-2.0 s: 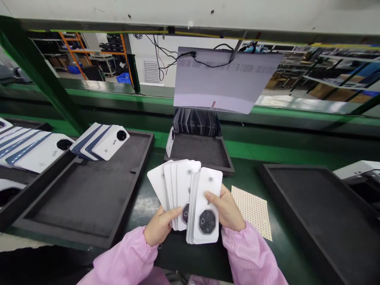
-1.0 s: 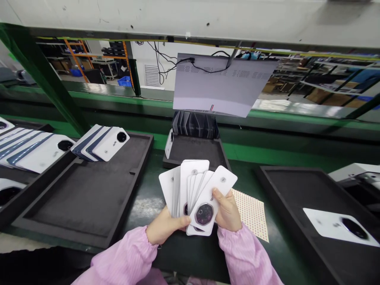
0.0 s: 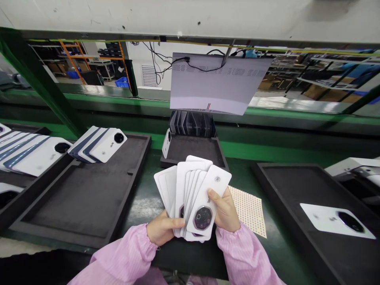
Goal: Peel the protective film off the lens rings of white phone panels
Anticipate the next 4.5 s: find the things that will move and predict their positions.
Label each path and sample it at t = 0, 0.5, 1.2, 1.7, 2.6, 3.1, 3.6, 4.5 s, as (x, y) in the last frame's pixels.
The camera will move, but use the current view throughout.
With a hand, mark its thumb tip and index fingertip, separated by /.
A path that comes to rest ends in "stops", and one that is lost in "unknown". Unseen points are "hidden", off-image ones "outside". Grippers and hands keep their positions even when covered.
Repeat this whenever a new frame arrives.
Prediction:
stack of white phone panels: (190, 196) (195, 198) (185, 195) (192, 200) (186, 204) (192, 214) (192, 202) (193, 209)
left hand: (187, 222)/(195, 203) (189, 227)/(200, 215) (185, 210)/(188, 193) (191, 224)/(199, 216) (180, 233)/(195, 208) (179, 226)/(196, 217) (188, 214)/(193, 208) (190, 236)/(201, 222)
right hand: (209, 189)/(212, 174) (216, 183)/(216, 173) (213, 182)/(216, 172) (210, 187)/(213, 175) (214, 195)/(199, 183) (197, 202)/(192, 190) (203, 190)/(209, 177) (217, 184)/(217, 171)

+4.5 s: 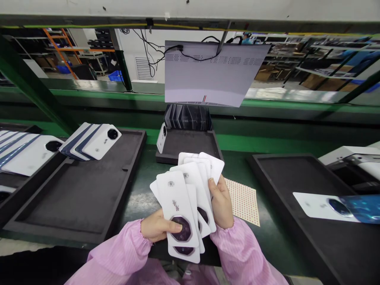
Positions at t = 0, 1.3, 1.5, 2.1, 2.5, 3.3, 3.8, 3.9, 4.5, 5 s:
stack of white phone panels: (186, 203) (189, 191) (182, 197) (188, 194) (185, 203) (196, 195) (197, 195) (198, 195) (194, 191) (194, 194)
left hand: (183, 229)/(194, 216) (184, 208)/(186, 190) (185, 208)/(174, 172) (186, 205)/(182, 181) (179, 228)/(194, 213) (182, 211)/(191, 202) (186, 217)/(194, 201) (186, 218)/(193, 198) (187, 209)/(191, 197) (187, 211)/(182, 180)
right hand: (210, 178)/(210, 164) (191, 201)/(205, 171) (180, 207)/(197, 175) (188, 185)/(188, 182) (186, 194)/(183, 172) (205, 184)/(200, 172) (209, 191)/(201, 176) (209, 193)/(201, 177) (204, 179)/(198, 170) (189, 199)/(185, 181)

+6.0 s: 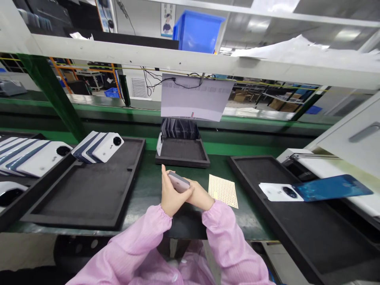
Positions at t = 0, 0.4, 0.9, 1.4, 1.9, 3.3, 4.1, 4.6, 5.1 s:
stack of white phone panels: (179, 181) (176, 180) (172, 164) (165, 174) (180, 179) (186, 188) (178, 178) stops
left hand: (191, 188)/(163, 165) (194, 194)/(168, 166) (186, 194)/(172, 163) (172, 179)/(176, 174) (188, 196)/(184, 170) (176, 197)/(197, 199) (177, 186)/(181, 178) (178, 184)/(180, 176) (176, 180)/(178, 175)
right hand: (177, 195)/(173, 180) (177, 185)/(180, 179) (188, 169)/(177, 174) (184, 175)/(185, 167) (177, 176)/(182, 160) (193, 174)/(187, 156) (181, 177)/(184, 165) (187, 173)/(188, 174) (183, 174)/(183, 174)

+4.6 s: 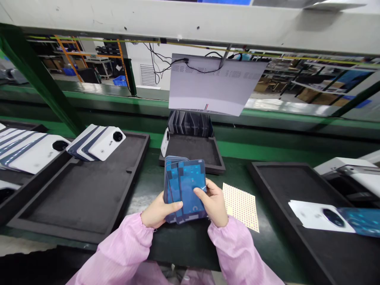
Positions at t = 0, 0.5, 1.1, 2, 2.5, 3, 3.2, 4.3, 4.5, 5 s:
stack of white phone panels: (185, 190) (182, 189) (180, 188) (184, 185) (179, 187) (179, 187) (177, 184) (179, 183) (177, 185) (181, 183)
left hand: (183, 203)/(186, 188) (180, 196)/(183, 187) (180, 196)/(182, 185) (175, 190)/(175, 181) (173, 190)/(174, 179) (173, 191)/(174, 181) (171, 187)/(172, 178) stops
right hand: (196, 188)/(197, 187) (191, 187)/(190, 186) (188, 189)/(188, 184) (205, 181)/(203, 175) (195, 186)/(192, 179) (195, 187)/(193, 177) (202, 184)/(199, 176) (208, 183)/(206, 176) (193, 191)/(192, 177) (201, 187)/(199, 177)

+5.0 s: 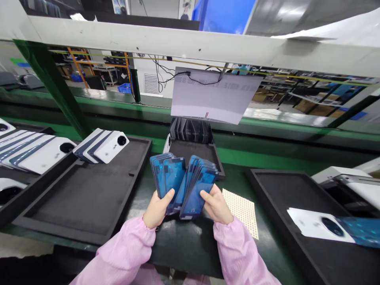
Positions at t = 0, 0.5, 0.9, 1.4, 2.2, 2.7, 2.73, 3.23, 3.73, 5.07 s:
stack of white phone panels: (182, 186) (183, 186) (184, 186) (187, 187) (189, 188) (186, 188) (185, 188) (188, 188) (166, 197) (172, 207)
white phone panel: hidden hidden hidden hidden hidden hidden hidden hidden (169, 197) (174, 207)
left hand: (173, 188)/(175, 181) (172, 187)/(174, 181) (168, 185)/(173, 182) (170, 185)/(178, 182) (174, 189)/(181, 184) (190, 206)/(178, 179) (190, 206)/(178, 180) (193, 212)/(173, 181) (164, 196)/(180, 190) (166, 211)/(189, 210)
right hand: (201, 190)/(200, 180) (205, 189)/(204, 179) (203, 189)/(201, 179) (199, 190)/(198, 178) (202, 193)/(200, 186) (188, 197)/(193, 180) (187, 197)/(192, 180) (179, 203)/(180, 194) (182, 212)/(180, 202) (196, 232)/(186, 240)

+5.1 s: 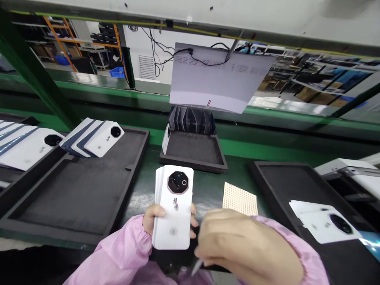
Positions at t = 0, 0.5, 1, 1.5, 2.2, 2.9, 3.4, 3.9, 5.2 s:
stack of white phone panels: (172, 207) (174, 212) (178, 215) (179, 216) (181, 217) (182, 218) (182, 218) (184, 217) (169, 210)
white phone panel: (175, 207) (177, 212) (180, 214) (182, 216) (183, 217) (185, 218) (185, 218) (190, 216) (222, 181)
clear protective lens film: (197, 266) (212, 192) (214, 183) (214, 181) (213, 185) (190, 191) (189, 193) (193, 189) (241, 172)
left hand: (166, 213)/(191, 210) (166, 216)/(194, 201) (169, 220)/(199, 217) (170, 222)/(202, 220) (171, 228)/(204, 223) (172, 228)/(205, 224) (172, 230)/(205, 225) (180, 230)/(206, 217) (167, 227)/(188, 205)
right hand: (204, 246)/(193, 256) (236, 189)/(232, 192) (233, 177)/(229, 177) (233, 175)/(229, 174) (231, 176)/(228, 178) (206, 186)/(199, 189) (201, 186)/(193, 188) (191, 191)/(188, 179) (238, 171)/(238, 167)

